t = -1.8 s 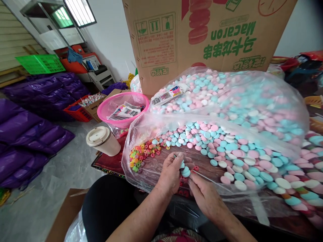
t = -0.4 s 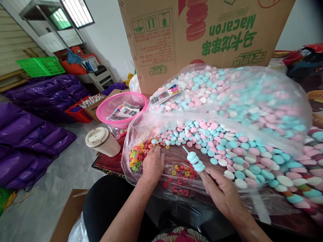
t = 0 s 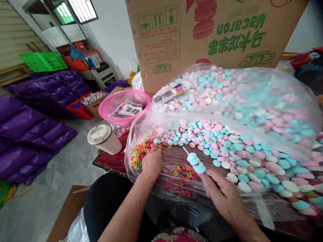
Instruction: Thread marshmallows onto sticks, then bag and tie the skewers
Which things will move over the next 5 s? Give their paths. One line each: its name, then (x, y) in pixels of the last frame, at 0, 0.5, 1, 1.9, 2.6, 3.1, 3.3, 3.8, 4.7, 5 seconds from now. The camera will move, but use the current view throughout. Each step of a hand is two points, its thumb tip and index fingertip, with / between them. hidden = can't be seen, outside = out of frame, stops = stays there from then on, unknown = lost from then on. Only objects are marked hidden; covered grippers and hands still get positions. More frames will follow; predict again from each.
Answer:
blue marshmallow skewer: (197, 164) (190, 171) (190, 171) (188, 171) (188, 173) (190, 173) (192, 172) (190, 171) (229, 165) (229, 164)
red candy ring: hidden (169, 155) (176, 160) (179, 163) (179, 165) hidden hidden hidden hidden hidden
left hand: (161, 155)/(161, 153) (170, 155)/(171, 155) (179, 160)/(177, 159) (161, 151)/(163, 150) (174, 156)/(172, 156) (177, 159)/(175, 159) (180, 160)/(177, 160) (178, 156)/(175, 156) (221, 163)/(222, 164) (208, 161)/(205, 161)
right hand: (201, 175)/(202, 186) (197, 179)/(197, 187) (197, 180)/(194, 187) (193, 180)/(196, 190) (195, 181)/(198, 192) (197, 181)/(198, 191) (197, 180)/(199, 190) (197, 181)/(197, 190) (228, 176)/(227, 180) (227, 173)/(228, 180)

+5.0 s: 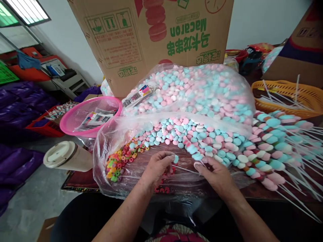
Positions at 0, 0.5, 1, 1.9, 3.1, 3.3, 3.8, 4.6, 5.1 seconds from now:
blue marshmallow skewer: (195, 154) (177, 151) (184, 169) (178, 173) (174, 172) (173, 173) (174, 170) (172, 169) (214, 145)
blue marshmallow: (176, 159) (173, 164) (162, 158) (162, 160) (164, 162) (164, 162) (164, 162) (162, 158) (209, 139)
left hand: (176, 156)/(175, 157) (177, 169)/(178, 164) (165, 161)/(163, 157) (162, 165)/(164, 158) (163, 164)/(165, 161) (164, 166)/(166, 162) (166, 168)/(166, 161) (166, 158)/(166, 156) (170, 157)/(161, 147)
right hand: (194, 163)/(196, 169) (174, 163)/(178, 166) (193, 180)/(190, 181) (188, 182)/(185, 185) (180, 184)/(181, 189) (180, 184)/(179, 189) (181, 180)/(180, 185) (180, 178)/(179, 187) (225, 156)/(216, 158)

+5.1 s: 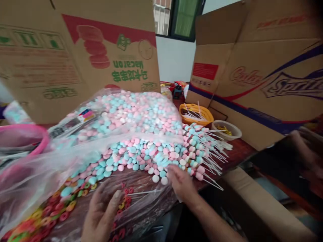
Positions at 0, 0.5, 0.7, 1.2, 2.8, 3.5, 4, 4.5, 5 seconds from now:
pink marshmallow skewer stick: (141, 193) (141, 193) (141, 193) (128, 202) hidden (129, 195) (125, 200) (131, 190) (113, 215)
pink marshmallow: hidden hidden hidden hidden (112, 199) (110, 198) (114, 198) (129, 192) (111, 217)
left hand: (121, 191)/(113, 181) (113, 196)/(112, 193) (114, 199)/(116, 196) (113, 187)/(117, 185) (116, 197)/(119, 190) (113, 198)/(117, 194) (113, 205)/(118, 196) (85, 210)/(88, 196) (80, 222)/(84, 217)
right hand: (171, 170)/(167, 173) (204, 134)/(203, 135) (159, 181)/(160, 184) (138, 203)/(133, 200) unknown

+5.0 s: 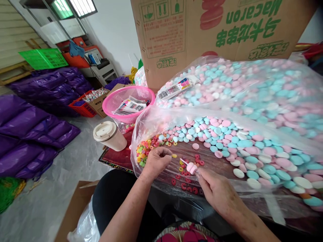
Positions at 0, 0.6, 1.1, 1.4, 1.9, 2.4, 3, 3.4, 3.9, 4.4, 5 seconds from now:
pink marshmallow skewer stick: (191, 167) (192, 168) (193, 168) (194, 169) (191, 174) (192, 171) (195, 171) (196, 169) (218, 163) (214, 166) (213, 168)
pink marshmallow: (192, 168) (193, 169) (193, 168) (195, 170) (192, 174) (193, 171) (195, 170) (196, 169) (219, 164) (214, 167) (213, 170)
pink marshmallow: (195, 146) (195, 146) (195, 146) (195, 146) (195, 146) (195, 146) (195, 146) (195, 146) (196, 149) (198, 152) (205, 158)
yellow candy ring: (174, 156) (183, 161) (186, 160) (187, 163) (187, 168) hidden hidden hidden hidden hidden hidden
left hand: (170, 157)/(171, 155) (182, 165)/(187, 162) (186, 161)/(185, 156) (186, 161)/(187, 157) (186, 170)/(193, 168) (161, 154)/(165, 154) (185, 163)/(185, 158) (187, 166)/(192, 162) (198, 148)/(200, 148) (200, 151)/(200, 149) (207, 159)/(206, 156)
right hand: (199, 174)/(197, 181) (202, 177)/(196, 176) (200, 175)/(194, 174) (205, 179)/(197, 177) (201, 181)/(193, 182) (201, 179)/(196, 185) (203, 178)/(197, 181) (204, 176)/(197, 179) (224, 172)/(214, 168) (218, 175)/(211, 178) (217, 177)/(213, 183)

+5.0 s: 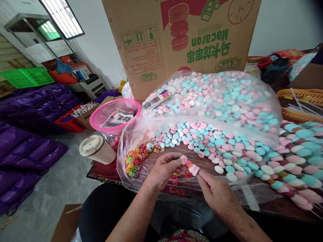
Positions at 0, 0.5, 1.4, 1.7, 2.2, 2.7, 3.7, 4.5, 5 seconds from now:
pink marshmallow skewer stick: (193, 169) (191, 169) (190, 163) (190, 162) (186, 165) (198, 162) (198, 169) (191, 170) (191, 168)
pink marshmallow: (194, 170) (192, 171) (191, 165) (191, 164) (187, 167) (199, 164) (200, 171) (194, 173) (194, 170)
pink marshmallow: (184, 160) (184, 160) (185, 155) (184, 154) (181, 157) (194, 156) (193, 163) (188, 165) (190, 163)
left hand: (185, 161)/(186, 158) (185, 161)/(188, 161) (184, 160)/(186, 151) (185, 158)/(185, 153) (183, 154)/(184, 158) (188, 148)/(187, 145) (189, 160)/(189, 156) (187, 153)/(190, 160) (186, 151)/(187, 158)
right hand: (198, 176)/(196, 183) (198, 177)/(195, 182) (194, 167)/(198, 183) (195, 170)/(191, 179) (193, 176)/(184, 171) (201, 168)/(200, 179) (203, 176)/(202, 184) (195, 179)/(192, 184) (199, 182)/(194, 182)

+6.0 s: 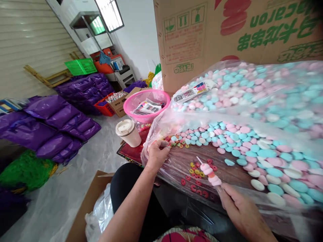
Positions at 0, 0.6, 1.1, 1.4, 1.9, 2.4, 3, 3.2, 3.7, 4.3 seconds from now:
pink marshmallow skewer stick: (211, 175) (201, 176) (200, 177) (203, 177) (203, 175) (204, 175) (200, 179) (201, 179) (200, 180) (204, 178)
pink marshmallow: (215, 180) (205, 181) (204, 182) (207, 182) (208, 181) (208, 181) (205, 185) (205, 184) (205, 186) (209, 184)
pink marshmallow: (208, 171) (197, 172) (196, 174) (199, 174) (200, 172) (201, 172) (195, 175) (196, 174) (196, 176) (199, 174)
pink marshmallow: (204, 167) (194, 169) (193, 171) (195, 170) (197, 168) (198, 169) (193, 172) (193, 171) (192, 172) (197, 170)
yellow candy ring: hidden (189, 162) (189, 165) (193, 164) (194, 165) (195, 165) (189, 168) (190, 167) (189, 169) (193, 167)
left hand: (170, 147)/(170, 147) (189, 155)/(184, 154) (189, 157)/(185, 153) (191, 160)/(187, 155) (175, 154)/(176, 147) (167, 158)/(168, 161) (181, 159)/(182, 158) (184, 160)/(184, 161) (190, 159)/(188, 161) (190, 159)/(189, 155)
right hand: (217, 188)/(217, 197) (210, 187)/(210, 197) (211, 190)/(209, 197) (215, 189)/(210, 194) (213, 187)/(213, 198) (212, 188)/(214, 201) (210, 192)/(209, 203) (210, 192)/(210, 204) (211, 193)/(209, 203) (213, 193)/(215, 205)

